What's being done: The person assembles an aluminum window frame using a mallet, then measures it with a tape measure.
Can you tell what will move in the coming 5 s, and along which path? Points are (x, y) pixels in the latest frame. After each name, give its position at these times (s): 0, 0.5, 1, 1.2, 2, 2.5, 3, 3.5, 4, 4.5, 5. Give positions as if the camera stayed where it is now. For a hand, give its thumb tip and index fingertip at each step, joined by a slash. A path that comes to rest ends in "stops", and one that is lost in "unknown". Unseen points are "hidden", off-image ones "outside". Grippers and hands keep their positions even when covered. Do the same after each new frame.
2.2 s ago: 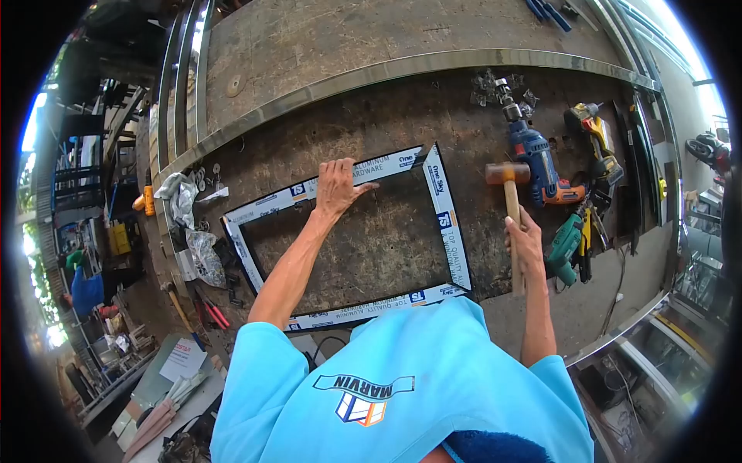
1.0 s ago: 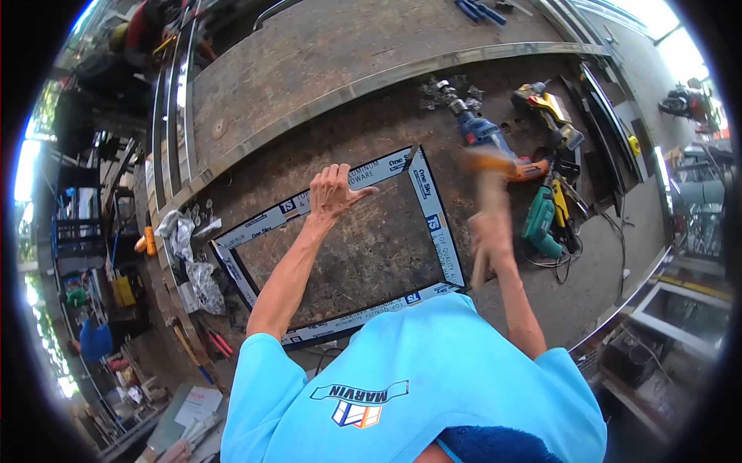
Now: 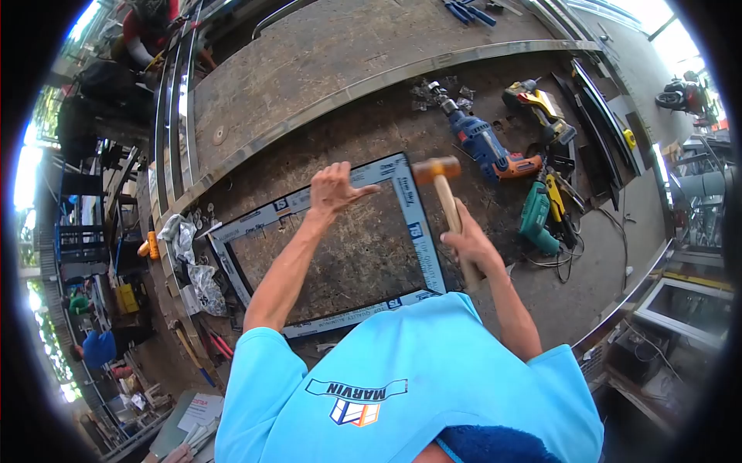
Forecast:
aluminum window frame with printed film: (327, 245) (343, 250) (341, 255) (344, 255) (329, 249) (323, 245) (319, 236) (318, 241) (312, 244) (284, 261) (315, 333)
orange mallet with wooden handle: (448, 199) (496, 261) (588, 272) (521, 275) (487, 284) (457, 281) (466, 267) (501, 178) (413, 105) (376, 34) (464, 273)
left hand: (379, 194)/(342, 180) (393, 237)/(373, 206) (410, 311)/(399, 289) (414, 307)/(404, 283) (408, 301)/(397, 276) (413, 293)/(399, 267) (323, 184)/(301, 159) (328, 197)/(320, 175) (321, 202)/(313, 178) (294, 248)/(280, 210) (315, 329)/(305, 312)
right hand: (445, 239)/(456, 201) (489, 293)/(501, 263) (560, 280)/(568, 277) (499, 313)/(506, 296) (486, 318)/(493, 288) (454, 315)/(465, 284) (473, 296)/(480, 275) (477, 193)/(493, 185) (423, 142)/(437, 107) (480, 125)/(446, 32) (536, 309)/(542, 276)

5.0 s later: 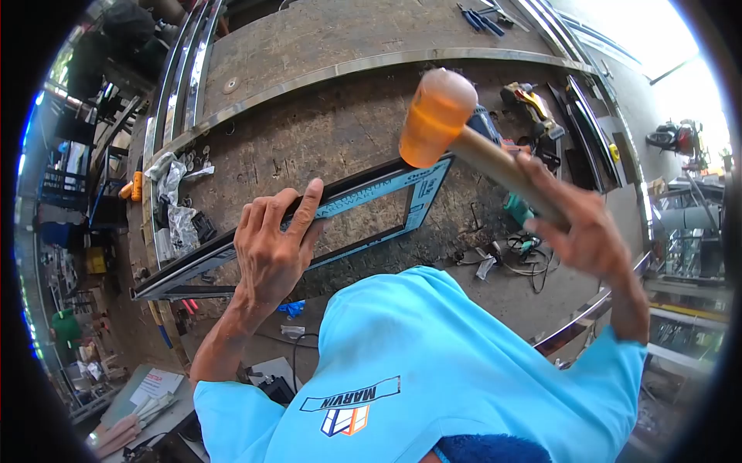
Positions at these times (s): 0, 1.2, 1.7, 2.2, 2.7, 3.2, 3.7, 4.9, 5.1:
aluminum window frame with printed film: (313, 231) (330, 249) (363, 224) (368, 221) (362, 227) (360, 217) (328, 183) (336, 204) (335, 205)
orange mallet with wooden handle: (481, 150) (510, 173) (357, 309) (413, 271) (509, 145) (515, 126) (487, 196) (500, 219) (476, 237)
left hand: (314, 227)/(317, 184) (392, 237)/(367, 212) (452, 207)/(452, 169) (443, 194)/(447, 158) (431, 189)/(436, 157) (425, 182)/(420, 147) (358, 103)/(357, 89) (402, 259)/(391, 231) (402, 259)/(392, 231)
right hand: (544, 201)/(549, 136) (545, 258)/(559, 197) (406, 339)/(401, 316) (456, 322)/(453, 288) (547, 211)/(556, 155) (533, 187)/(541, 147) (475, 222)/(496, 204) (506, 230)/(504, 223) (479, 254)/(482, 241)

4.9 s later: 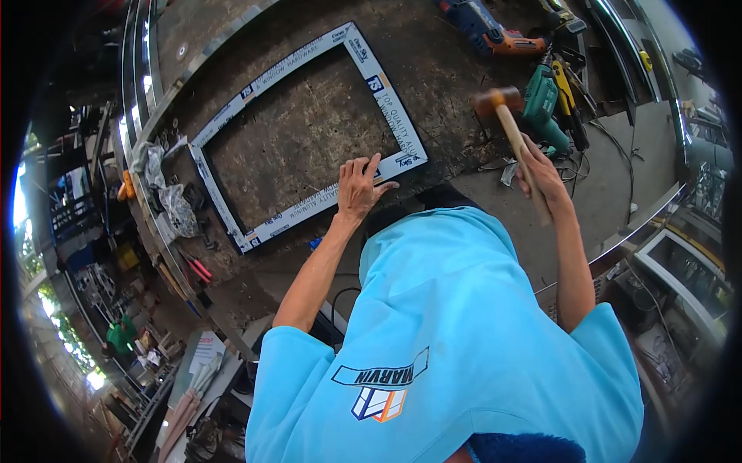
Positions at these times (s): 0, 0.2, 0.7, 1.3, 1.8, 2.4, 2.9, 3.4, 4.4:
aluminum window frame with printed film: (306, 139) (308, 140) (309, 142) (308, 146) (312, 155) (309, 155) (311, 160) (307, 156) (310, 154)
orange mallet with wooden handle: (511, 131) (484, 156) (466, 164) (466, 170) (468, 171) (461, 170) (462, 168) (459, 168) (464, 164)
left hand: (396, 187)/(377, 157) (396, 187)/(378, 157) (407, 183)/(394, 141) (410, 184)/(394, 153) (402, 187)/(382, 155) (403, 187)/(386, 158) (406, 181)/(386, 153) (384, 192)/(368, 162) (399, 180)/(389, 141)
right hand: (519, 147)/(519, 135) (486, 179)/(491, 159) (466, 193)/(475, 173) (466, 198)/(474, 174) (465, 194)/(473, 172) (454, 202)/(465, 176) (449, 201)/(464, 177) (455, 199)/(467, 175) (461, 205)/(473, 172)

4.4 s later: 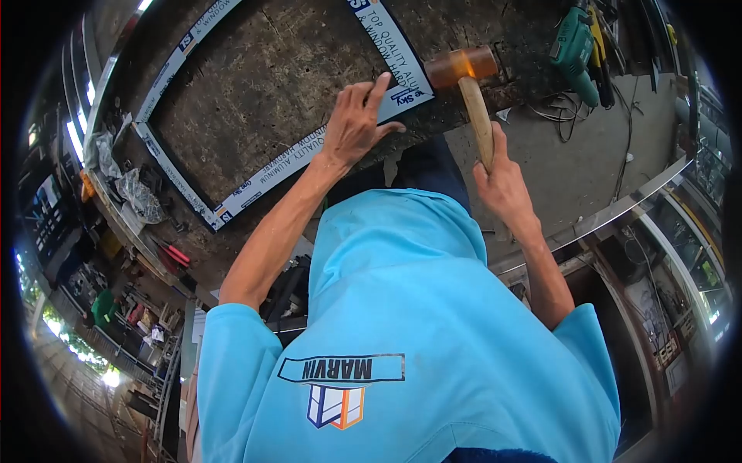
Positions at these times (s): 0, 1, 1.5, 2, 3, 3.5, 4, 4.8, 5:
aluminum window frame with printed film: (278, 98) (277, 96) (279, 97) (279, 97) (279, 97) (270, 83) (275, 85) (284, 83) (273, 86)
orange mallet with wooden handle: (475, 106) (473, 106) outside stops
left hand: (398, 128)/(385, 79) (415, 121)/(413, 68) (391, 139)/(359, 77) (413, 125)/(390, 70) (438, 124)/(407, 54) (166, 139)/(152, 143) outside outside (187, 181)/(175, 193)
right hand: (480, 164)/(496, 123) (480, 167)/(494, 126) (447, 35)/(457, 4) (415, 73)/(419, 50) (423, 80)/(429, 74) outside outside outside (263, 8)/outside

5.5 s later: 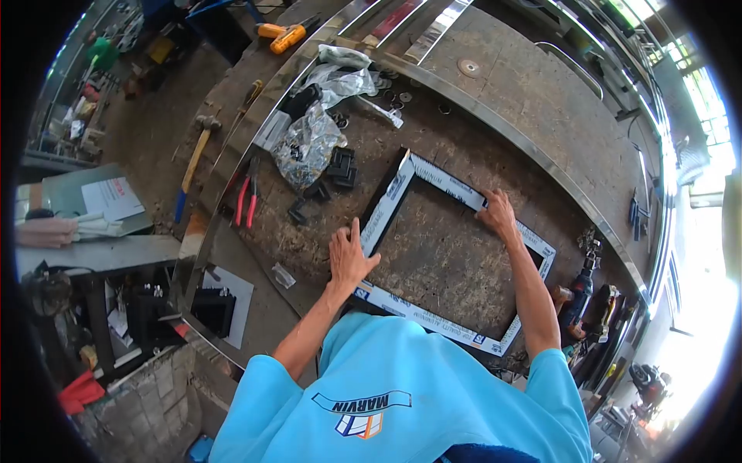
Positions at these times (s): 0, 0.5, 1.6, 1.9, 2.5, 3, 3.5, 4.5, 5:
aluminum window frame with printed film: (450, 252) (453, 266) stops
yellow tape measure: (612, 369) (612, 369) (612, 369) (612, 369) (629, 364) (525, 366) (511, 382) (521, 373) (521, 370)
left hand: (375, 253)/(353, 218) (406, 157)/(409, 149) (377, 327)/(360, 312) (411, 341)/(392, 332) (555, 329)/(549, 318) (542, 368)/(536, 362) (420, 330)/(420, 323) (327, 264)/(325, 260) (326, 264)/(324, 260)
right hand: (477, 213)/(482, 187) (419, 221)/(424, 207) (608, 367)/(607, 369) (620, 368)/(619, 368) (638, 361)/(635, 357) (552, 369)/(541, 374) (507, 370)/(504, 365) (523, 362)/(523, 362) (522, 363)/(525, 361)

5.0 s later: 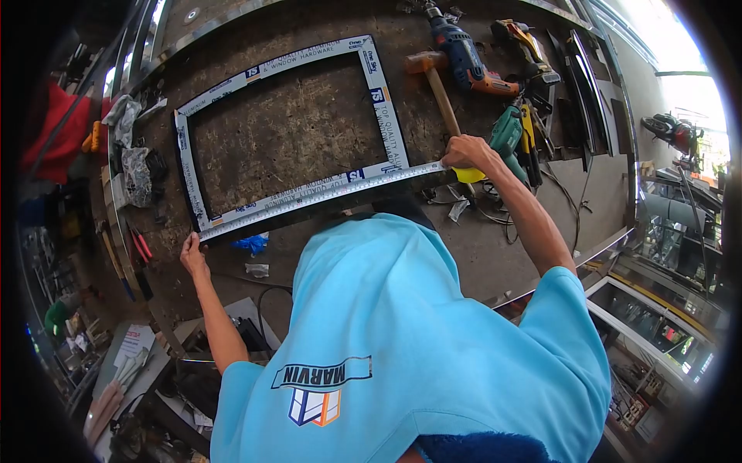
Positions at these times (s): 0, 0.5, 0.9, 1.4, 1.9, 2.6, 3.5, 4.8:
yellow tape measure: (468, 174) (468, 173) (469, 169) (421, 208) (455, 122) (447, 111) (443, 121) (443, 122)
left hand: (194, 233)/(195, 231) (194, 232)/(195, 231) (196, 234)/(196, 232) (220, 260)/(218, 259) (291, 341)/(276, 362) (294, 354)/(277, 373) stops
right hand: (446, 162)/(455, 159) (444, 162)/(454, 157) (443, 162)/(456, 156) (382, 218)/(393, 209) (429, 111)/(432, 94) (430, 103)/(429, 86) (427, 111)/(429, 97) (427, 112)/(430, 96)

